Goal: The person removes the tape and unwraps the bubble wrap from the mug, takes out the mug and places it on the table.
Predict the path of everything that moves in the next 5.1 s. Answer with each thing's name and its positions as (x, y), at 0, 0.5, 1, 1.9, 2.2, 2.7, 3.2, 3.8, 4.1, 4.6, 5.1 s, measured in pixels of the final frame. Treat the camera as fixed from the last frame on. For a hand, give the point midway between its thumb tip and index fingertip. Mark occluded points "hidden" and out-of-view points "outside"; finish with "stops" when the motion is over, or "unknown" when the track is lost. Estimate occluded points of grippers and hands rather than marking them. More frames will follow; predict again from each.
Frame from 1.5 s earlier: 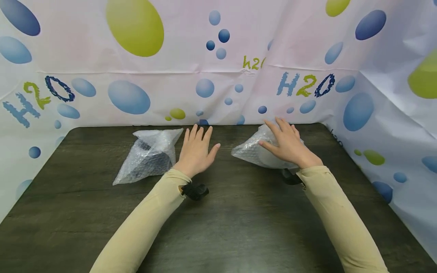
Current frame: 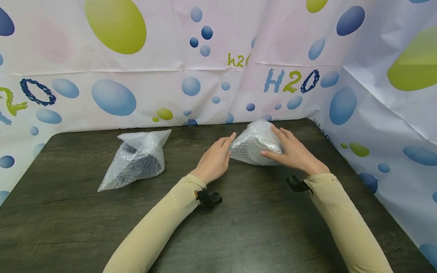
clear bubble wrap sheet: (256, 145) (256, 147) (254, 157) (248, 169) (251, 171) (251, 170) (249, 170) (246, 175) stops
white mug with black rim and handle: (261, 146) (262, 148) (260, 153) (257, 159) stops
left hand: (233, 143) (232, 152) (236, 170) (254, 189) (240, 172) (236, 149) (238, 151) stops
right hand: (267, 139) (266, 141) (262, 145) (254, 149) (252, 147) (250, 146) (246, 145) (244, 148) (245, 149) (258, 150) (261, 151)

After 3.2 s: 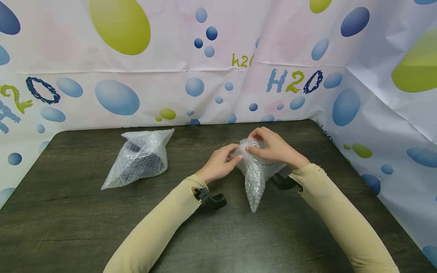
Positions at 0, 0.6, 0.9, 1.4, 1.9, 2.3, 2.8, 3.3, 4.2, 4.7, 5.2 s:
clear bubble wrap sheet: (257, 169) (256, 171) (257, 171) (258, 169) (259, 169) (260, 170) (263, 171) (265, 173) (269, 178) (272, 179) (273, 180)
right hand: (249, 144) (247, 148) (248, 149) (261, 150) (264, 151) (268, 154) (272, 160) (276, 167) (282, 180) (286, 183) (289, 188)

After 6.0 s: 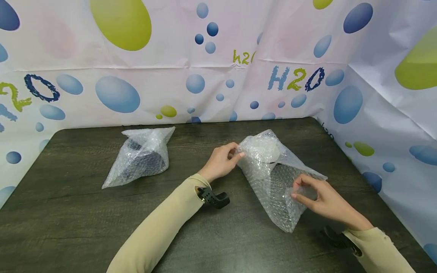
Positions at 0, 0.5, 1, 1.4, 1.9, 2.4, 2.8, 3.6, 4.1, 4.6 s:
right hand: (294, 195) (291, 198) (291, 189) (290, 175) (290, 164) (290, 158) (290, 153) (284, 149) (279, 151) (279, 153)

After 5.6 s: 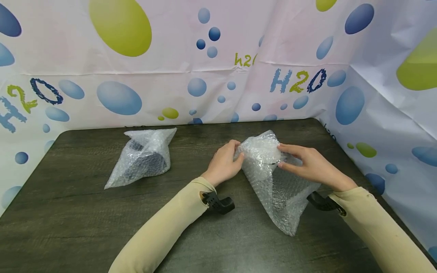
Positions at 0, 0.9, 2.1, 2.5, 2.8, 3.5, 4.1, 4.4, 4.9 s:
clear bubble wrap sheet: (279, 181) (281, 183) (281, 183) (281, 182) (280, 181) (274, 182) (266, 184) stops
left hand: (242, 148) (266, 151) (253, 147) (245, 148) (240, 150) (220, 151) (206, 158) (206, 155) (205, 163)

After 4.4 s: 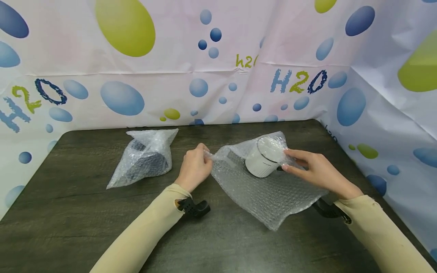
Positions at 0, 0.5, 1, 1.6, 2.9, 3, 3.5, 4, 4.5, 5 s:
left hand: (208, 155) (206, 164) (203, 163) (220, 154) (250, 146) (249, 146) (244, 141) (235, 134) (229, 139) (230, 138)

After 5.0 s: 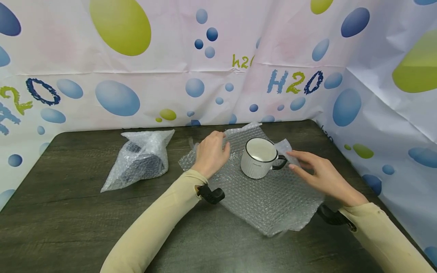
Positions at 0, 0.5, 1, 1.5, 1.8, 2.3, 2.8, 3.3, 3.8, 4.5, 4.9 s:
left hand: (227, 139) (223, 141) (219, 148) (217, 152) (216, 154) (215, 157) (215, 156) (209, 158) (199, 161) (168, 153) (154, 150)
right hand: (289, 161) (298, 160) (308, 168) (315, 175) (319, 176) (322, 179) (324, 168) (323, 151) (300, 149) (279, 158) (277, 158)

